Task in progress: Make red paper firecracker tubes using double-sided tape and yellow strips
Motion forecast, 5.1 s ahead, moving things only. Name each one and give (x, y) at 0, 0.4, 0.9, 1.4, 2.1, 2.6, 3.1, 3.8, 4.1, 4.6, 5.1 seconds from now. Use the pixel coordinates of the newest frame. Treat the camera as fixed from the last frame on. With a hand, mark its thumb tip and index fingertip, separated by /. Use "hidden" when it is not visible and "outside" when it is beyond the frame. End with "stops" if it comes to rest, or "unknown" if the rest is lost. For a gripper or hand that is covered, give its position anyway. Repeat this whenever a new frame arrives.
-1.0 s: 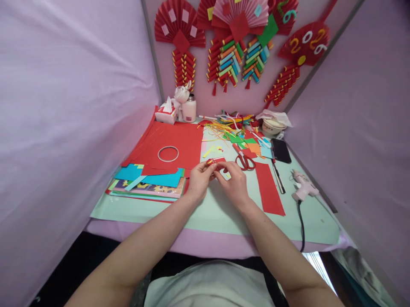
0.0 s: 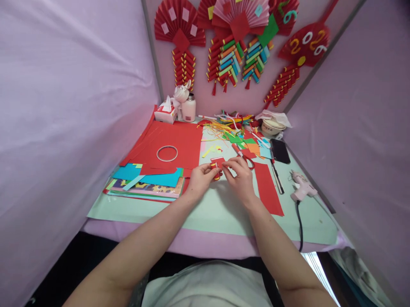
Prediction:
left hand: (222, 168)/(221, 167) (218, 164)/(217, 165) (218, 164)/(216, 163) (218, 166)/(218, 165) (218, 169)/(219, 164) (222, 172)/(219, 174) (224, 173)/(222, 173) stops
right hand: (225, 167)/(221, 166) (222, 170)/(220, 170) (215, 173)/(212, 171) (216, 173)/(214, 168) (216, 175)/(211, 166) (222, 168)/(219, 168) (223, 169)/(219, 169) stops

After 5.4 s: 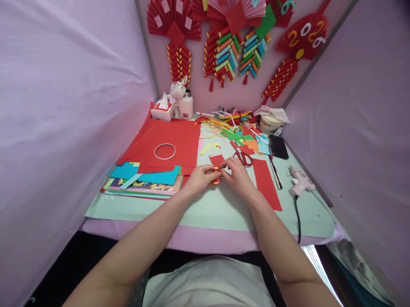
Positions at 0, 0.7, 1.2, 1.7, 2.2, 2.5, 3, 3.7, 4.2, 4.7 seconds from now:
red paper tube with yellow bands: (216, 175) (216, 174) (216, 175) (216, 174) (216, 175) (216, 175) (206, 165) (203, 163) (202, 161) (203, 159)
left hand: (223, 173)/(221, 174) (223, 172)/(221, 173) (223, 173)/(221, 173) (223, 173)/(221, 174) (224, 174)/(222, 174) (223, 174)/(221, 176) (212, 160)/(210, 160) (207, 158)/(206, 158) (206, 156)/(203, 155) (206, 155)/(203, 153)
right hand: (222, 169)/(220, 170) (222, 169)/(220, 169) (222, 169)/(220, 170) (222, 170)/(221, 171) (222, 169)/(221, 170) (222, 170)/(222, 172) (226, 179)/(225, 181) (229, 146)/(226, 142) (214, 162)/(214, 156) (205, 167)/(210, 163)

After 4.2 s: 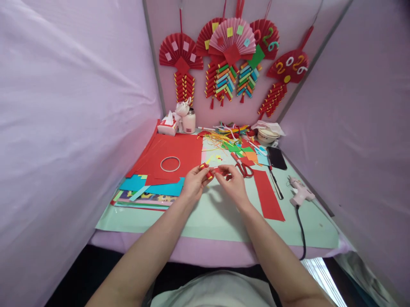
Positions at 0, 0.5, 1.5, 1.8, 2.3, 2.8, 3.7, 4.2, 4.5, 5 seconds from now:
red paper tube with yellow bands: (208, 172) (208, 171) (207, 172) (213, 177) (214, 179) (209, 171) stops
left hand: (211, 168)/(208, 167) (211, 167)/(208, 165) (206, 167)/(206, 166) (216, 172)/(217, 173) (217, 176)/(218, 176) (212, 168)/(211, 167) stops
right hand: (218, 173)/(218, 168) (210, 178)/(214, 174) (213, 176)/(217, 175) (216, 187)/(220, 163) (215, 191)/(221, 164) (212, 181)/(219, 174) (213, 178)/(215, 175) (214, 179)/(214, 177) (215, 179)/(215, 178) (215, 179)/(217, 179)

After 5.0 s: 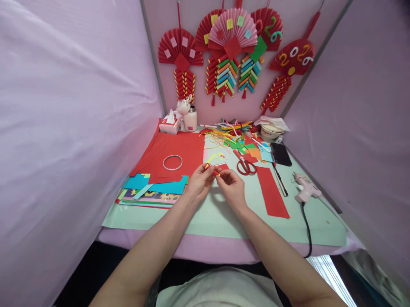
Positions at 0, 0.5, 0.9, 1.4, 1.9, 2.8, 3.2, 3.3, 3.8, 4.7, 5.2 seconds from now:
red paper tube with yellow bands: (213, 171) (216, 172) (219, 170) (221, 171) (220, 169) (218, 167) (217, 168) (217, 168) (218, 168) (226, 177) (227, 177)
left hand: (214, 166)/(213, 168) (216, 169)/(213, 169) (217, 169)/(213, 164) (219, 169)/(216, 164) (218, 169)/(213, 166) (217, 168)/(216, 162) (216, 166)/(215, 162) (216, 166)/(215, 162) (220, 169)/(217, 166) (231, 178)/(224, 162) (231, 180)/(226, 165)
right hand: (217, 176)/(219, 176) (218, 175)/(219, 173) (219, 174)/(220, 170) (222, 173)/(222, 172) (221, 173)/(221, 171) (220, 176)/(222, 169) (224, 174)/(223, 170) (223, 174)/(223, 170) (224, 172)/(224, 171) (229, 172)/(226, 165) (232, 169)/(229, 162)

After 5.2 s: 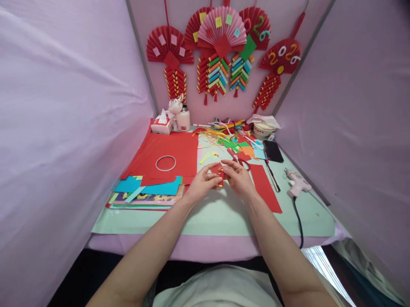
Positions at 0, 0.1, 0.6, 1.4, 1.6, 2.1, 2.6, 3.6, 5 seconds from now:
left hand: (224, 179)/(220, 164) (222, 176)/(218, 163) (215, 170)/(212, 161) (221, 178)/(215, 162) (222, 179)/(215, 161) (219, 176)/(215, 163) (219, 177)/(220, 173) (223, 181)/(223, 177) (220, 178)/(219, 172)
right hand: (224, 168)/(222, 161) (224, 168)/(220, 160) (221, 171)/(219, 160) (221, 175)/(221, 157) (221, 174)/(222, 158) (219, 175)/(219, 164) (220, 174)/(220, 171) (224, 170)/(223, 168) (256, 172)/(253, 169)

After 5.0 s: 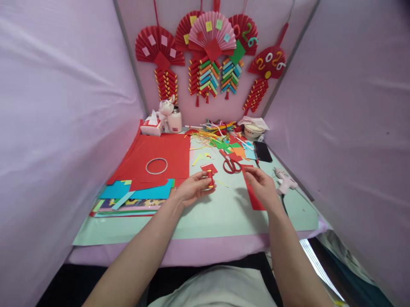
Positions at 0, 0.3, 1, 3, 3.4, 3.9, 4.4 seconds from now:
pink hot glue gun: (286, 182) (288, 181) (279, 172) hidden (238, 190) stops
right hand: (247, 173)/(245, 170) (282, 183)/(287, 191) (273, 183)/(278, 181) unknown

